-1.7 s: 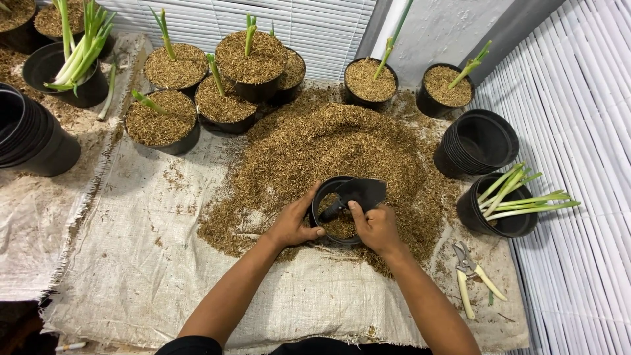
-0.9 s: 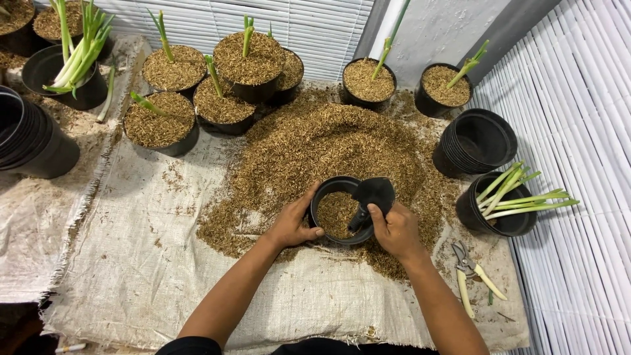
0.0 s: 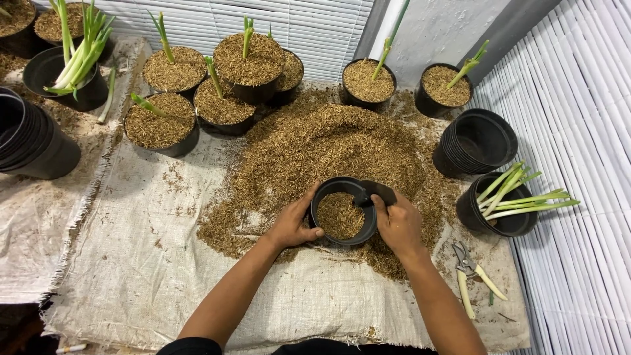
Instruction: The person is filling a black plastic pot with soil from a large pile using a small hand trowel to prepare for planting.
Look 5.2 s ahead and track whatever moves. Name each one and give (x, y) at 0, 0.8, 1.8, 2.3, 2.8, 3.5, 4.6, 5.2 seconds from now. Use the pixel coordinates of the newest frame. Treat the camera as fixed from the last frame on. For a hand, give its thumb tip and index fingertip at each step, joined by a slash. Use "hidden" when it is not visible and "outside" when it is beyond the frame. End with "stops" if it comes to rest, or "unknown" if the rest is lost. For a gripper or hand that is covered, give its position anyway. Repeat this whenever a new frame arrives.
black hand trowel: (374, 193) (380, 192) (397, 184) (430, 224) (423, 249) (395, 212) (409, 210) (382, 217)
right hand: (372, 195)/(377, 213) (357, 203)/(368, 206) (401, 215)/(406, 194) (444, 251)/(449, 230) (441, 272)/(438, 263) (396, 231)/(399, 220) (420, 225)/(417, 210) (406, 240)/(400, 223)

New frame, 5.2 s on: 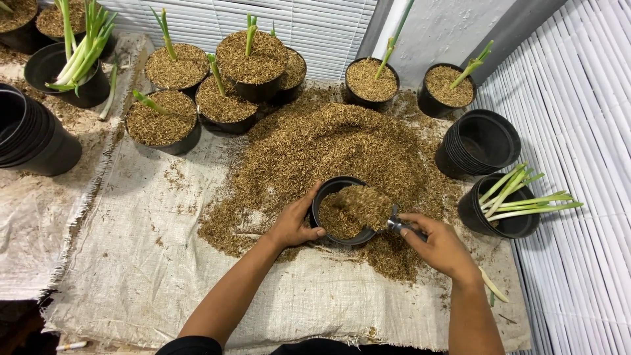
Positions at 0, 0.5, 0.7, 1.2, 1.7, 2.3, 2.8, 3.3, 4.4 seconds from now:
black hand trowel: (385, 217) (382, 212) (385, 202) (405, 196) (380, 205) (370, 203) (366, 200) (386, 196) (388, 199)
right hand: (409, 240)/(402, 223) (406, 232)/(403, 215) (410, 232)/(408, 200) (397, 215)/(394, 223) (375, 219)/(375, 224) (362, 203)/(360, 206) (364, 202)/(360, 199) (378, 201)/(382, 230) (376, 205)/(373, 226)

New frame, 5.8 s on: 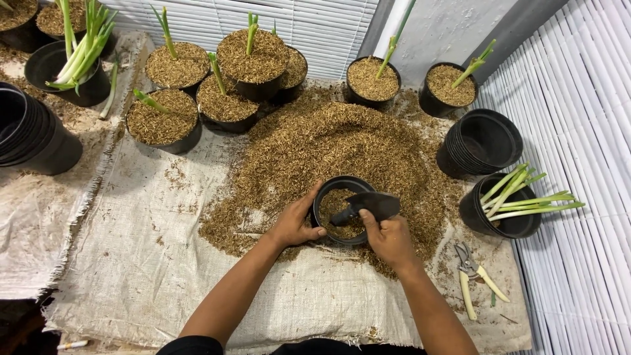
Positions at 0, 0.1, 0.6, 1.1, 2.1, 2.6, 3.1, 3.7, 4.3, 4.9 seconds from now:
black hand trowel: (367, 207) (375, 205) (380, 206) (385, 202) (382, 202) (387, 199) (375, 200) (371, 201) (361, 205) (364, 201)
left hand: (328, 237)/(322, 186) (328, 236)/(321, 187) (327, 235)/(320, 185) (328, 234)/(321, 185) (321, 227)/(321, 182) (313, 212)/(322, 185) (317, 214)/(324, 183) (316, 215)/(318, 181) (324, 226)/(325, 189) (322, 226)/(323, 188)
right hand: (359, 217)/(365, 241) (367, 211)/(371, 241) (373, 213)/(373, 238) (381, 203)/(387, 227) (379, 206)/(377, 211) (383, 204)/(387, 233) (374, 204)/(370, 200) (361, 203)/(360, 216) (354, 206)/(351, 219) (359, 204)/(355, 203)

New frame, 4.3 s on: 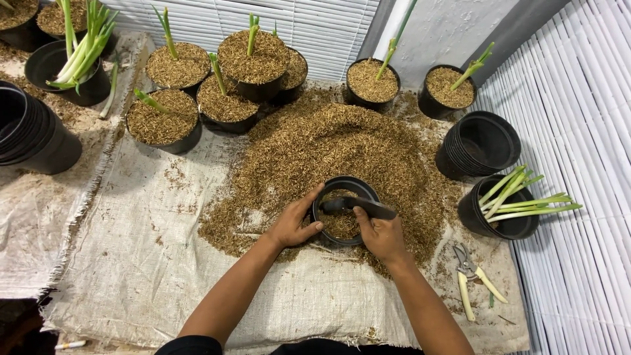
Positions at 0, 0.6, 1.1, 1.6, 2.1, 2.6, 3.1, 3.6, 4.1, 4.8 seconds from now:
black hand trowel: (360, 205) (363, 202) (360, 204) (367, 203) (377, 198) (389, 195) (384, 199) (382, 200) (391, 199) (376, 206)
right hand: (353, 206)/(350, 219) (359, 204)/(354, 204) (352, 206)/(356, 231) (362, 209)/(369, 238) (373, 205)/(371, 224) (391, 201)/(393, 227) (380, 205)/(384, 235) (376, 201)/(378, 225) (385, 203)/(388, 231) (369, 208)/(369, 223)

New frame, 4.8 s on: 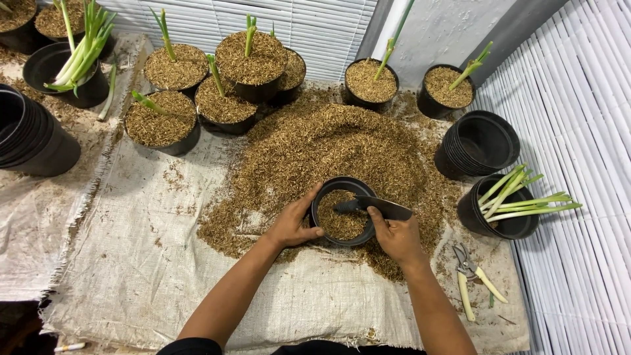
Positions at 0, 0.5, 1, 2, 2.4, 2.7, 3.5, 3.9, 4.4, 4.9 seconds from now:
black hand trowel: (375, 206) (372, 209) (381, 208) (387, 202) (389, 202) (381, 200) (430, 180) (416, 193) (388, 185) (434, 218)
left hand: (327, 234)/(323, 183) (320, 227)/(325, 181) (311, 210)/(320, 185) (322, 226)/(321, 186) (320, 223)/(320, 187) (320, 220)/(322, 184) (324, 234)/(320, 189) (324, 234)/(319, 188) (325, 233)/(320, 188) (323, 228)/(322, 185)
right hand: (367, 208)/(368, 223) (365, 212)/(364, 216) (377, 213)/(390, 246) (387, 206)/(399, 240) (389, 208)/(397, 240) (360, 214)/(380, 222) (430, 205)/(447, 183) (414, 212)/(415, 208) (401, 215)/(409, 196) (445, 241)/(456, 226)

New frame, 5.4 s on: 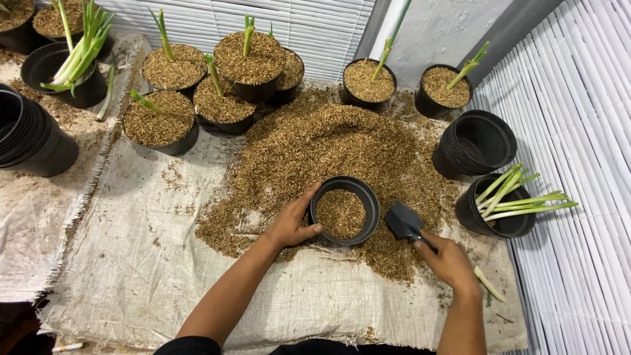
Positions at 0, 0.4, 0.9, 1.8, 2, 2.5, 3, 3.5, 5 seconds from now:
black hand trowel: (407, 225) (395, 212) (395, 211) (386, 206) (375, 210) (374, 205) (385, 195) (407, 196) (374, 210)
left hand: (321, 227)/(320, 184) (323, 231)/(320, 187) (322, 232)/(318, 187) (322, 232)/(318, 188) (322, 233)/(319, 189) (319, 222)/(316, 187) (315, 218)/(318, 187) (310, 210)/(310, 177) (319, 222)/(320, 188)
right hand: (417, 247)/(421, 234) (391, 235)/(396, 222) (388, 228)/(393, 214) (401, 231)/(400, 211) (392, 239)/(389, 218) (393, 233)/(390, 210) (385, 220)/(398, 215) (393, 209)/(382, 220) (363, 221)/(365, 232)

